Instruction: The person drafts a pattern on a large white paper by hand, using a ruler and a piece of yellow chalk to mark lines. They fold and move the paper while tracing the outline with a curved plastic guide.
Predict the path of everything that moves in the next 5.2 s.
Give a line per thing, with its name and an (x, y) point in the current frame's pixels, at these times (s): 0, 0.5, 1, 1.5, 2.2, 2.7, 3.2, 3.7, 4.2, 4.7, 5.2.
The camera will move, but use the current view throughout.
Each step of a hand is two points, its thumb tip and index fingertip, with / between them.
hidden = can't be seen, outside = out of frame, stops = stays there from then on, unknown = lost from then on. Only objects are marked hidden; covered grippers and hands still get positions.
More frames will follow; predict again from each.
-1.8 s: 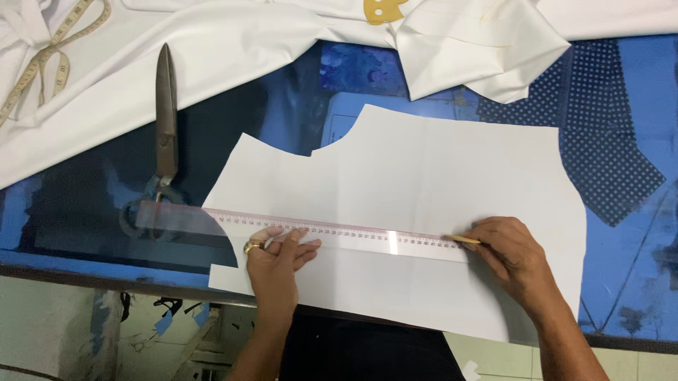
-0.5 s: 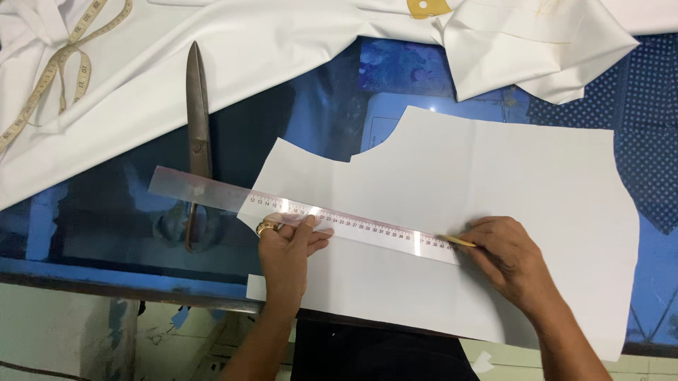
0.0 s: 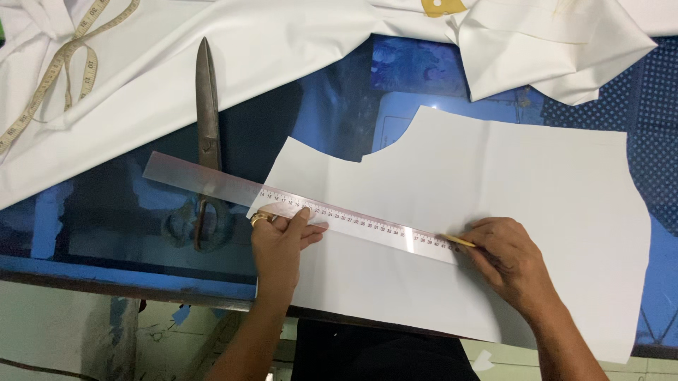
clear plastic ruler: (326, 217) (316, 209) (317, 209) (316, 209) (314, 207) (312, 200) (310, 183) (309, 169) (309, 145) (311, 130) (310, 116)
yellow tailor's chalk: (458, 240) (440, 235) (440, 235) (440, 235) (438, 234) (430, 231) (419, 225) (412, 220) (402, 209) (393, 200) (383, 187)
left hand: (306, 210)/(305, 217) (298, 200)/(283, 198) (297, 199)/(282, 195) (297, 199)/(283, 195) (297, 199)/(284, 196) (293, 190)/(282, 189) (295, 172)/(282, 167) (297, 152)/(283, 147) (301, 129)/(287, 124) (306, 114)/(291, 110) (309, 102)/(293, 100)
right hand: (466, 246)/(458, 237) (443, 241)/(441, 234) (444, 239)/(440, 233) (443, 240)/(440, 232) (443, 239)/(439, 233) (434, 236)/(431, 229) (424, 233)/(424, 226) (413, 224)/(413, 222) (405, 215)/(405, 211) (394, 205)/(397, 203) (383, 192)/(386, 190)

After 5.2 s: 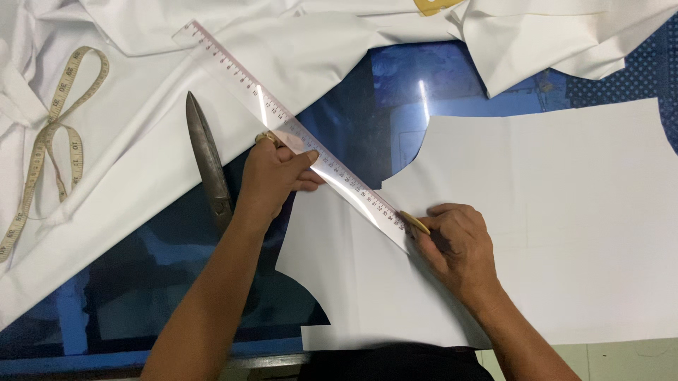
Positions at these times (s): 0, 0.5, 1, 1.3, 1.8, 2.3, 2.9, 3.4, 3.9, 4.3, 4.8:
clear plastic ruler: (320, 162) (319, 157) (328, 261) (379, 287) (377, 296) (474, 283) (509, 276) (508, 275) (513, 277) (518, 276) (514, 270)
yellow tailor's chalk: (414, 222) (385, 190) (668, 232) outside outside outside outside outside outside outside outside
left hand: (317, 150)/(297, 147) (318, 148)/(300, 144) (303, 240)/(299, 240) (349, 258)/(345, 261) (343, 281)/(340, 284) (452, 285)/(441, 285) (485, 283)/(473, 284) (485, 282)/(474, 283) (487, 286)/(477, 287) (497, 283)/(482, 282) (497, 276)/(483, 276)
right hand: (416, 228)/(418, 225) (385, 197)/(392, 195) (656, 235)/(656, 230) (669, 265)/(662, 252) outside outside outside outside outside outside outside

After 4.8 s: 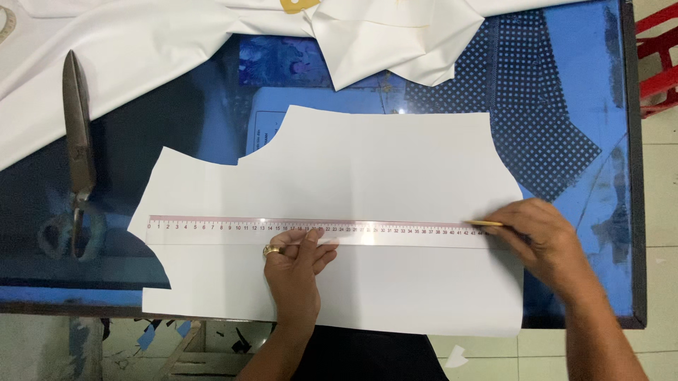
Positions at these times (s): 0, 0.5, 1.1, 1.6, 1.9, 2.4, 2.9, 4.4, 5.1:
clear plastic ruler: (331, 232) (337, 240) (263, 231) (251, 228) (244, 251) (227, 243) (209, 236) (187, 241) (185, 214)
yellow tailor's chalk: (485, 223) (422, 220) (421, 221) (366, 215) (364, 216) (361, 215) (355, 215) (303, 218) (296, 217)
left hand: (311, 234)/(303, 235) (303, 240)/(297, 242) (229, 229)/(220, 230) (229, 226)/(223, 228) (221, 248)/(219, 252) (186, 246)/(186, 248) (187, 237)/(187, 238) (167, 242)/(166, 243) (170, 208)/(168, 208)
right hand: (489, 231)/(484, 220) (428, 226)/(421, 215) (427, 228)/(416, 217) (372, 222)/(368, 211) (373, 222)/(366, 208) (367, 222)/(361, 210) (361, 222)/(352, 212) (311, 222)/(302, 214) (300, 220)/(298, 215)

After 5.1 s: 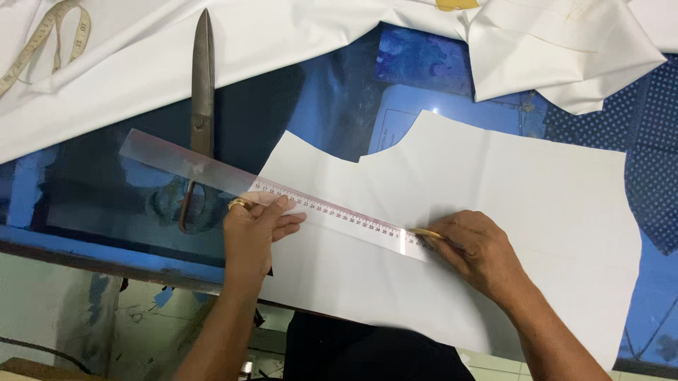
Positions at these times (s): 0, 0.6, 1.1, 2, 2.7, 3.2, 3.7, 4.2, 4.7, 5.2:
clear plastic ruler: (297, 206) (299, 187) (299, 161) (321, 124) (330, 118) (312, 129) (273, 210) (328, 204) (424, 161) (454, 157)
yellow tailor's chalk: (425, 233) (413, 225) (407, 220) (396, 206) (376, 167) (481, 99) (431, 272) (445, 277) (661, 155) (653, 162)
left hand: (287, 198)/(277, 196) (291, 176)/(280, 174) (298, 148)/(287, 147) (321, 106)/(309, 104) (330, 98)/(320, 93) (298, 106)/(292, 103) (249, 183)/(245, 178) (325, 196)/(320, 192) (413, 156)/(396, 157) (435, 152)/(418, 153)
right hand: (429, 237)/(427, 232) (416, 230)/(414, 228) (410, 225)/(410, 223) (395, 209)/(399, 209) (375, 171)/(381, 175) (468, 120)/(476, 123) (430, 276)/(431, 273) (447, 280)/(441, 278) (666, 164)/(659, 152) (658, 166)/(650, 155)

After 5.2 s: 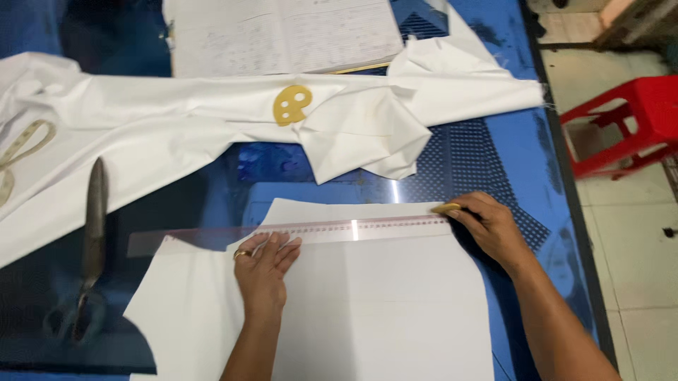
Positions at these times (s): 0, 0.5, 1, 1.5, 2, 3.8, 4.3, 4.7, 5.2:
clear plastic ruler: (295, 235) (298, 231) (303, 229) (266, 230) (261, 226) hidden hidden hidden (517, 247)
yellow tailor's chalk: (446, 208) (436, 211) (360, 211) (362, 211) (331, 211) hidden hidden hidden (524, 270)
white bodice pattern piece: (323, 296) (323, 296) (323, 296) (323, 296) (323, 296) (323, 296) (337, 278) (328, 287) (331, 289)
left hand: (274, 234)/(264, 237) (276, 226)/(266, 235) (278, 222)/(263, 235) (228, 228)/(217, 233) (222, 218)/(211, 227) (267, 284)/(262, 277) (182, 318)/(155, 321) (158, 309)/(162, 304) (165, 300)/(158, 297)
right hand: (450, 211)/(444, 204) (435, 211)/(430, 207) (360, 214)/(357, 209) (363, 213)/(359, 210) (330, 213)/(328, 209) unknown

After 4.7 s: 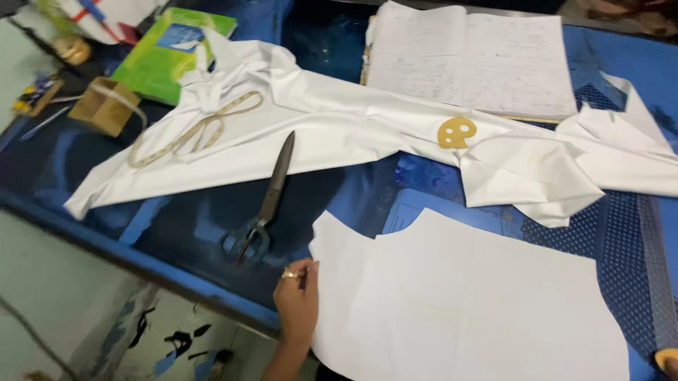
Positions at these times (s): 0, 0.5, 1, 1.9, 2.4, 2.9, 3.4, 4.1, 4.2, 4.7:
white bodice pattern piece: (456, 307) (478, 307) (418, 218) (444, 274) (470, 273) (420, 242) (398, 103) (477, 132) stops
white bodice piece with yellow marks: (527, 176) (527, 176) (527, 176) (527, 176) (527, 176) (527, 176) (523, 174) (610, 257) (574, 200) (406, 239)
left hand: (314, 266)/(314, 264) (339, 260)/(337, 255) (272, 228)/(271, 208) (338, 217)/(330, 216) (346, 225)/(340, 216) (400, 249)/(388, 258) (412, 106)/(407, 96) (431, 182)/(441, 165) (383, 137)/(404, 116) (286, 204)/(314, 195)

